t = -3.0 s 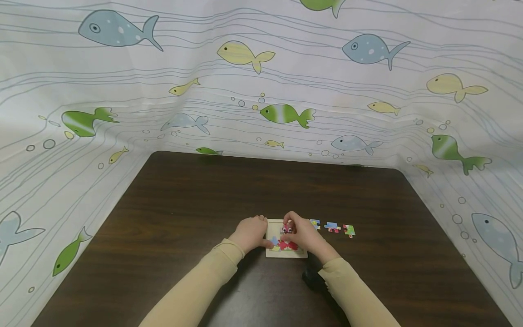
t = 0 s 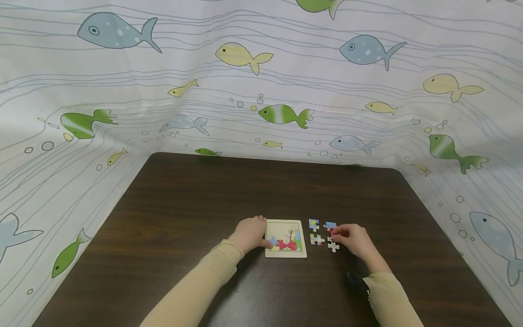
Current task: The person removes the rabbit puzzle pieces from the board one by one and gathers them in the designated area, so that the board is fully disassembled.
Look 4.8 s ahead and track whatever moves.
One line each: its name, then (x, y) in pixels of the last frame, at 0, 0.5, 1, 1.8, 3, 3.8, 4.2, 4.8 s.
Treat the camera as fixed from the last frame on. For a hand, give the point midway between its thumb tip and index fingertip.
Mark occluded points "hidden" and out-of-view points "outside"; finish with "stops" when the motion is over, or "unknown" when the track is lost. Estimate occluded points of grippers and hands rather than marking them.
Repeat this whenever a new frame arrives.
right hand: (330, 239) (330, 240) (327, 237) (306, 235) (286, 237) (287, 237) (287, 237) (289, 233)

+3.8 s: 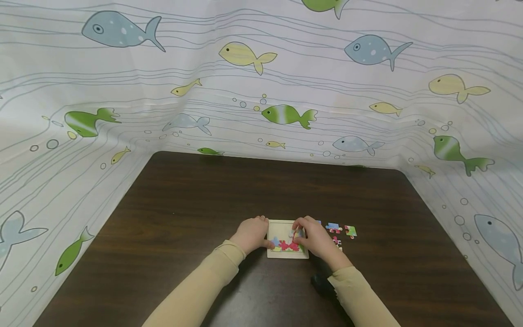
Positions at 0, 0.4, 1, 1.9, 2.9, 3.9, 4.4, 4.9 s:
blue, yellow and white edge puzzle piece: (297, 234) (296, 233) (297, 235) (314, 235) (334, 235) (351, 245) stops
right hand: (289, 238) (289, 238) (291, 234) (307, 229) (331, 230) (347, 241) stops

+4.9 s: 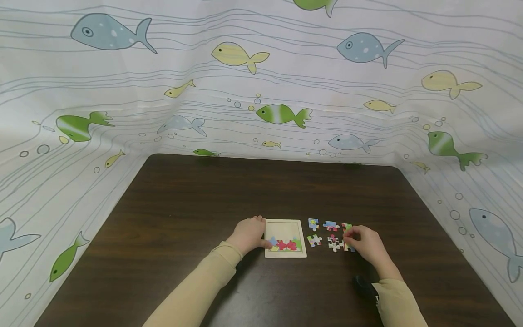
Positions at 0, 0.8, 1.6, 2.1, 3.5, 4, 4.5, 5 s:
blue and yellow corner puzzle piece: (274, 244) (274, 244) (274, 244) (273, 244) (272, 244) (273, 244) (275, 243) (287, 245)
right hand: (342, 241) (306, 234) (276, 241) (270, 246) (270, 244) (270, 244) (272, 240) (285, 242)

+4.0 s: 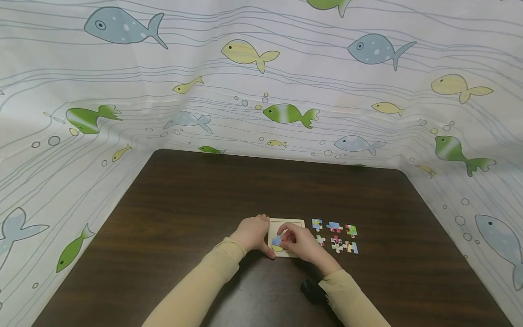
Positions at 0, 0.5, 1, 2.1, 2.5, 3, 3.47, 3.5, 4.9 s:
blue and yellow corner puzzle piece: (277, 243) (279, 242) (291, 244) (315, 254) (319, 262) (321, 262) (321, 263) stops
right hand: (274, 243) (277, 239) (289, 241) (314, 252) (317, 259) (319, 260) (320, 261) (320, 261) (285, 245)

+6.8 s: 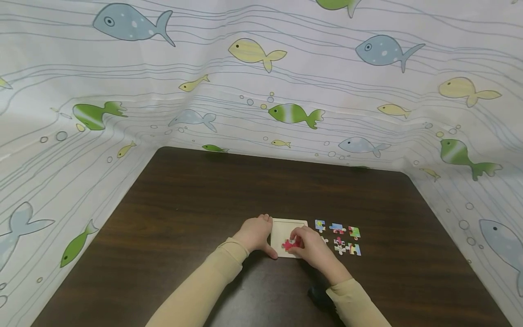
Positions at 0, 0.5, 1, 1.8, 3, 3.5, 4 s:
red edge puzzle piece: (289, 246) (289, 246) (294, 245) (313, 245) (341, 261) stops
right hand: (286, 249) (288, 245) (292, 243) (314, 244) (341, 260) stops

